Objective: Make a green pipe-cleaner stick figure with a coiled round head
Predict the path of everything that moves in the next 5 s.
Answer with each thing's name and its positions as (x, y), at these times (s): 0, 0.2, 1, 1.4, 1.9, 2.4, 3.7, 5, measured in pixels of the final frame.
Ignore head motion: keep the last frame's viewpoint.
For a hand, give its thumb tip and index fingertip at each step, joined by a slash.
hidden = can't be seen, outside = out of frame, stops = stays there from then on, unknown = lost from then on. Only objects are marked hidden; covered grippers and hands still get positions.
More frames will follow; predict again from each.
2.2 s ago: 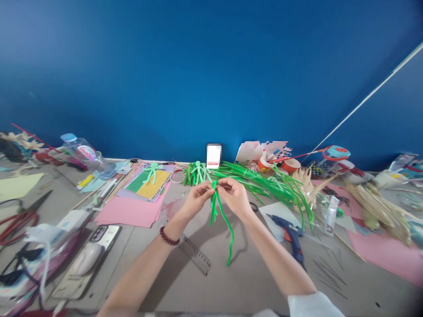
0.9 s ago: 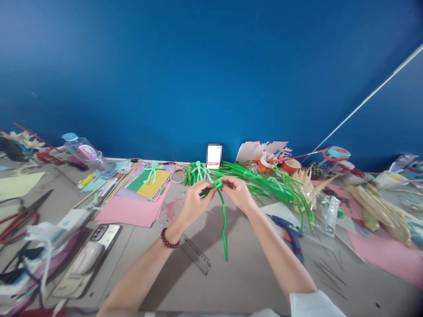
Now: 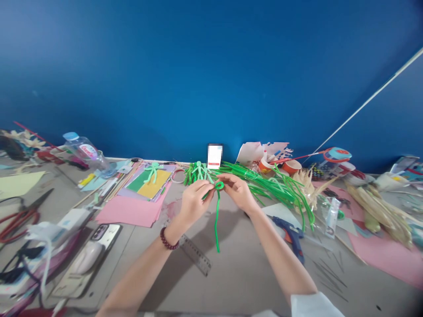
green pipe-cleaner stick figure with a long tail: (217, 191) (216, 190) (213, 186) (215, 190) (213, 192) (215, 195) (213, 193) (208, 203)
right hand: (221, 185)/(217, 179) (224, 185)/(220, 180) (224, 183)/(218, 178) (223, 183)/(218, 178) (220, 185)/(215, 179) (221, 186)/(216, 179) (221, 183)/(218, 174) (259, 182)/(254, 178)

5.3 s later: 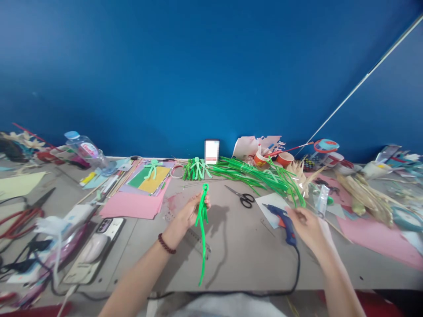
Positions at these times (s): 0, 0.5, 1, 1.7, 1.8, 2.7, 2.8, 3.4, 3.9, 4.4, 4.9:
green pipe-cleaner stick figure with a long tail: (202, 203) (201, 207) (203, 209) (211, 180) stops
left hand: (206, 194)/(204, 196) (204, 198)/(204, 202) (204, 199)/(205, 201) (213, 176)/(211, 175) stops
right hand: (285, 209)/(290, 217) (288, 226)/(292, 231) (257, 208)/(256, 207) (216, 171)/(209, 168) (218, 169)/(211, 166) (216, 168)/(213, 164) (216, 168)/(213, 164) (217, 169)/(213, 166) stops

